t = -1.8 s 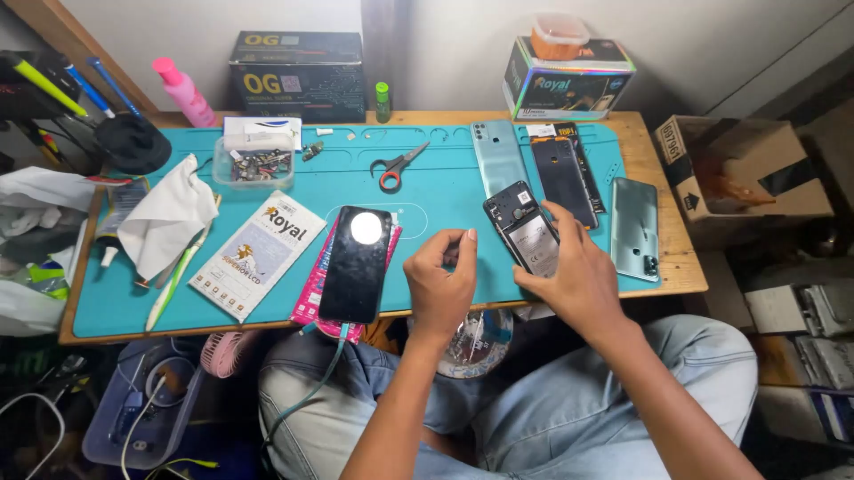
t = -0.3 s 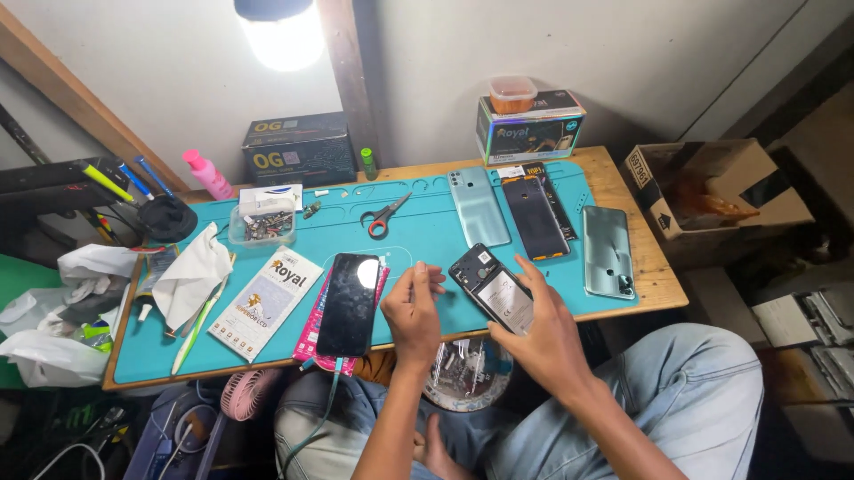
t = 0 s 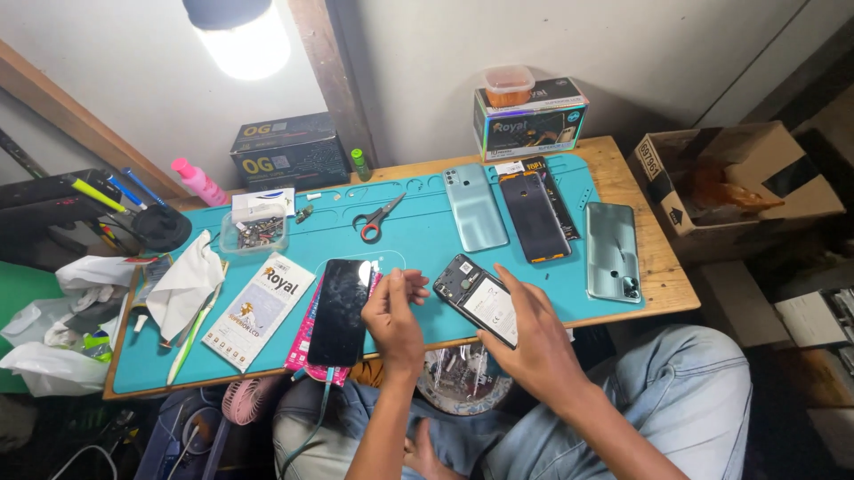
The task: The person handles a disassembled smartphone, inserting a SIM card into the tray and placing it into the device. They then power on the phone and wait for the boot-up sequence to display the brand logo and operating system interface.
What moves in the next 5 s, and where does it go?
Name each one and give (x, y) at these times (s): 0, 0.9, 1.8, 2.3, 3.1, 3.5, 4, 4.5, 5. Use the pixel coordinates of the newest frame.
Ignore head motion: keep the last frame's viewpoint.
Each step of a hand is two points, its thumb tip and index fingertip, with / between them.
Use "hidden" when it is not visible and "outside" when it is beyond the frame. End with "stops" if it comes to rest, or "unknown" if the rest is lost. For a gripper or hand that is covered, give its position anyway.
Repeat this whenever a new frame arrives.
opened phone with exposed battery and black inner frame: (480, 301) (545, 265) (733, 249) (740, 251) (704, 253) (705, 246) (689, 247) (609, 221) (614, 216)
shiny green phone back cover: (612, 252) (612, 252) (608, 237) (616, 242) (474, 188) (469, 196) stops
small SIM card tray: hidden hidden hidden hidden (625, 247) (625, 247) (601, 245) (511, 238) (431, 232)
left hand: (395, 273)/(424, 277) (411, 272)/(428, 277) (642, 282)/(619, 233) (645, 284)/(623, 236) (508, 217)/(478, 186) (573, 229)/(570, 214) (588, 251)/(595, 252) (465, 230)/(460, 226) (520, 240)/(514, 262)
right hand: (481, 334)/(498, 265) (542, 290)/(573, 233) (723, 263)/(799, 222) (735, 266)/(815, 226) (701, 272)/(760, 231) (697, 262)/(768, 217) (680, 262)/(746, 218) (599, 233)/(649, 190) (599, 229)/(651, 185)

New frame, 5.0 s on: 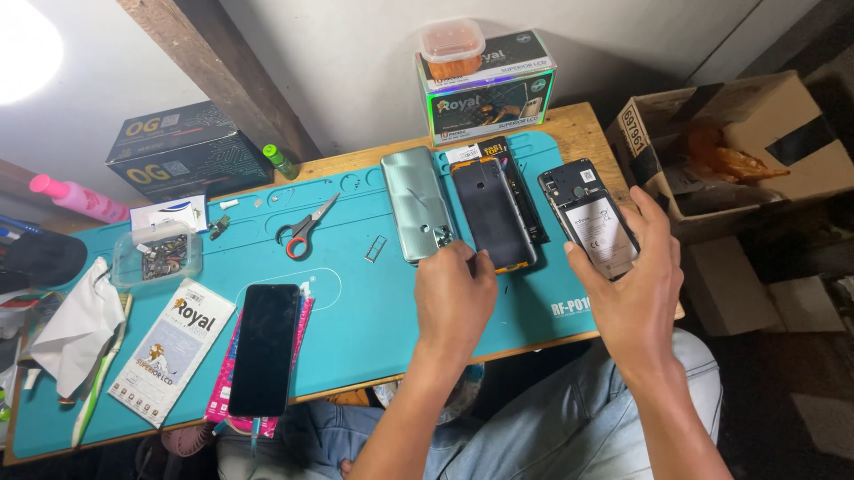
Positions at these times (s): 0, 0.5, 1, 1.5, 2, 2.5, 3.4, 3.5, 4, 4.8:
opened phone with exposed battery and black inner frame: (591, 220) (507, 191) (498, 191) (504, 196) stops
purple phone back cover with dark inside: (494, 213) (389, 246) (390, 270) (388, 278) (400, 309) (459, 291) (441, 291) (441, 292) (553, 230) (581, 210)
left hand: (479, 254)/(470, 284) (382, 294)/(382, 325) (387, 320)/(382, 352) (402, 346)/(392, 380) (449, 371)/(418, 403) (376, 262)/(390, 239) (386, 270)/(388, 251) (388, 270)/(390, 253) (393, 272)/(401, 259) (410, 272)/(421, 261)
right hand: (569, 250)/(635, 192) (490, 219)/(533, 165) (474, 218)/(508, 178) (401, 337)/(402, 317) (435, 331)/(434, 337) (508, 306)/(508, 314) (532, 292)/(526, 298) (532, 293)/(527, 299) (599, 254)/(597, 250) (583, 241)/(583, 250)

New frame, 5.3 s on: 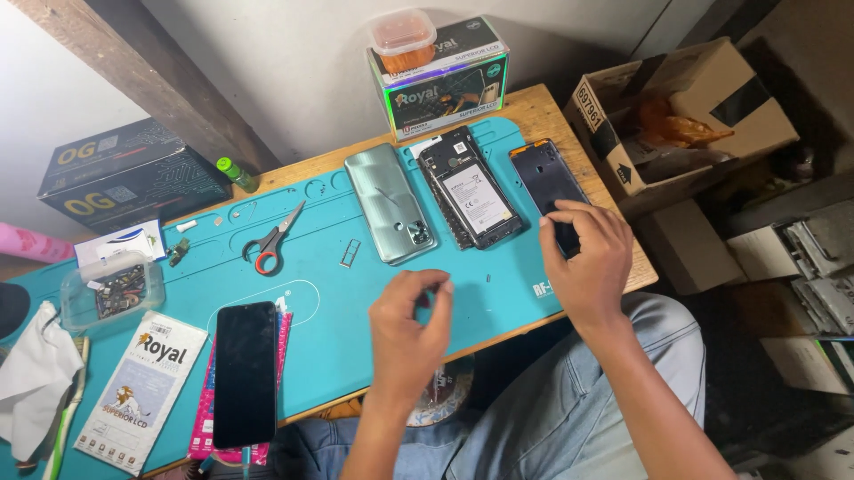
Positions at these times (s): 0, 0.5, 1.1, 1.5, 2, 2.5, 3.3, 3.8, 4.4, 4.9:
left hand: (447, 284)/(449, 278) (469, 283)/(467, 284) (346, 285)/(338, 275) (338, 290)/(327, 276) (65, 309)/(63, 291) (50, 354)/(70, 344) (372, 300)/(376, 298) (372, 319)/(373, 314) (365, 201)/(372, 194) (334, 232)/(338, 228)
right hand: (547, 218)/(547, 220) (555, 219)/(562, 211) (557, 225)/(560, 217) (553, 224)/(552, 220) (551, 218)/(551, 214) (408, 410)/(406, 433) (377, 444)/(346, 479) (371, 416)/(338, 447) (522, 415)/(522, 410) (512, 311)/(511, 316)

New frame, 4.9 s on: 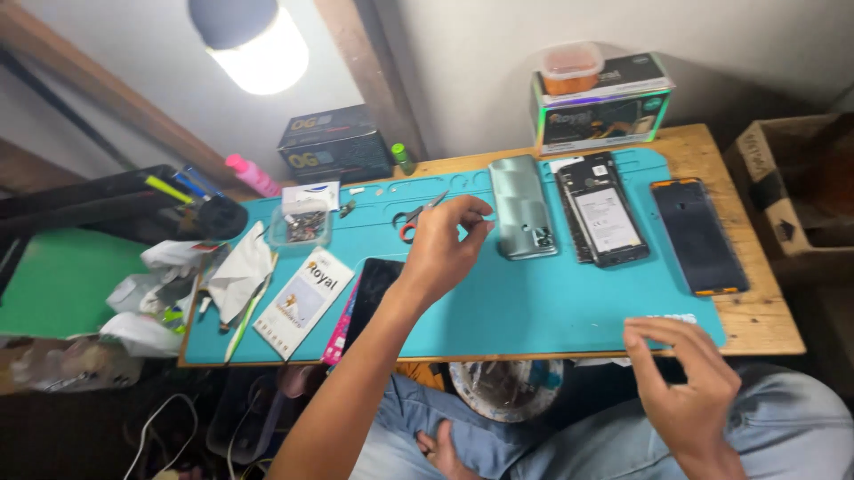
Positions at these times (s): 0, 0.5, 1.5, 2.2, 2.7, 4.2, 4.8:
black-screen phone with exposed circuit board: (375, 287) (375, 287) (375, 287) (375, 287) (375, 287) (379, 294) (455, 337)
teal charging cable: (340, 407) (340, 407) (340, 407) (341, 384) (343, 382) hidden hidden
left hand: (482, 222)/(485, 220) (268, 212)/(270, 199) (437, 327)/(437, 326) (351, 378)/(343, 376) (351, 377)/(347, 373) (391, 329)/(353, 290) (415, 336)/(505, 321)
right hand: (632, 330)/(630, 335) (610, 278)/(614, 278) (551, 278)/(548, 284) (555, 273)/(549, 278) (557, 272)/(553, 279) (553, 272)/(549, 278) (520, 300)/(518, 256)

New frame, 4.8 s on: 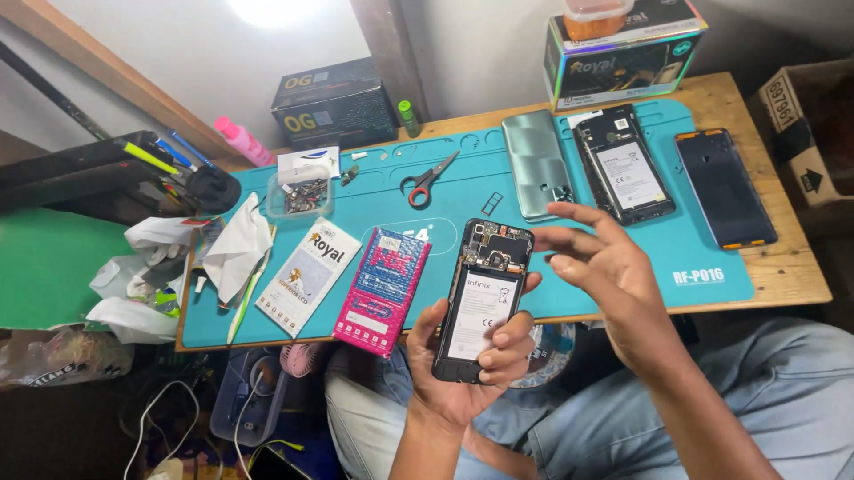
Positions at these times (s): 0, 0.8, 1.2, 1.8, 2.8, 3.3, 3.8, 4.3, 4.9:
black-screen phone with exposed circuit board: (483, 301) (491, 241) (496, 241) stops
left hand: (442, 302)/(536, 282) (520, 275)/(474, 203) (527, 270)/(482, 196) (531, 271)/(485, 197) (532, 273)/(484, 196) stops
right hand: (555, 258)/(547, 212) (531, 249)/(522, 209) (525, 250)/(521, 211) (522, 254)/(522, 215) stops

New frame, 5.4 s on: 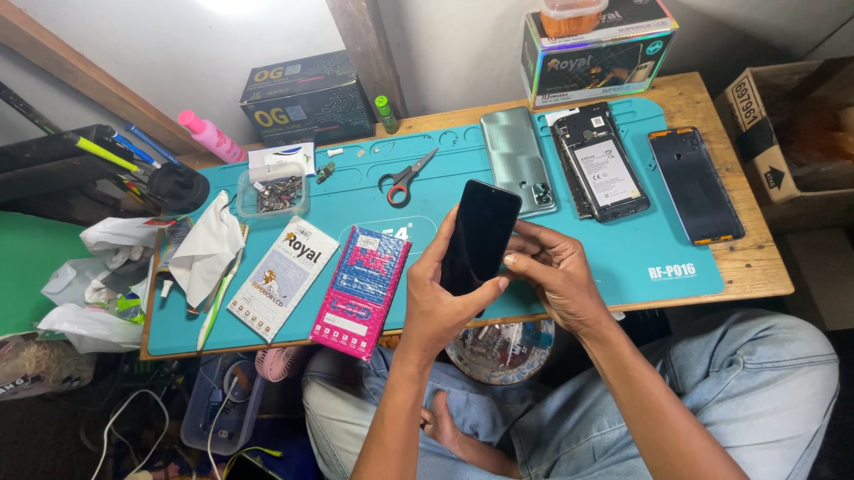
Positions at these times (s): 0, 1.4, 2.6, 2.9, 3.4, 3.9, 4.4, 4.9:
black-screen phone with exposed circuit board: (479, 243) (479, 242) (479, 241) (479, 241) (479, 241) (479, 241) (479, 240) (460, 255)
left hand: (507, 280)/(459, 201) (507, 279)/(459, 200) (507, 278)/(458, 198) (505, 278)/(457, 199) (508, 279)/(460, 200) (507, 278)/(459, 199) (507, 279)/(460, 201) (440, 262)/(484, 237)

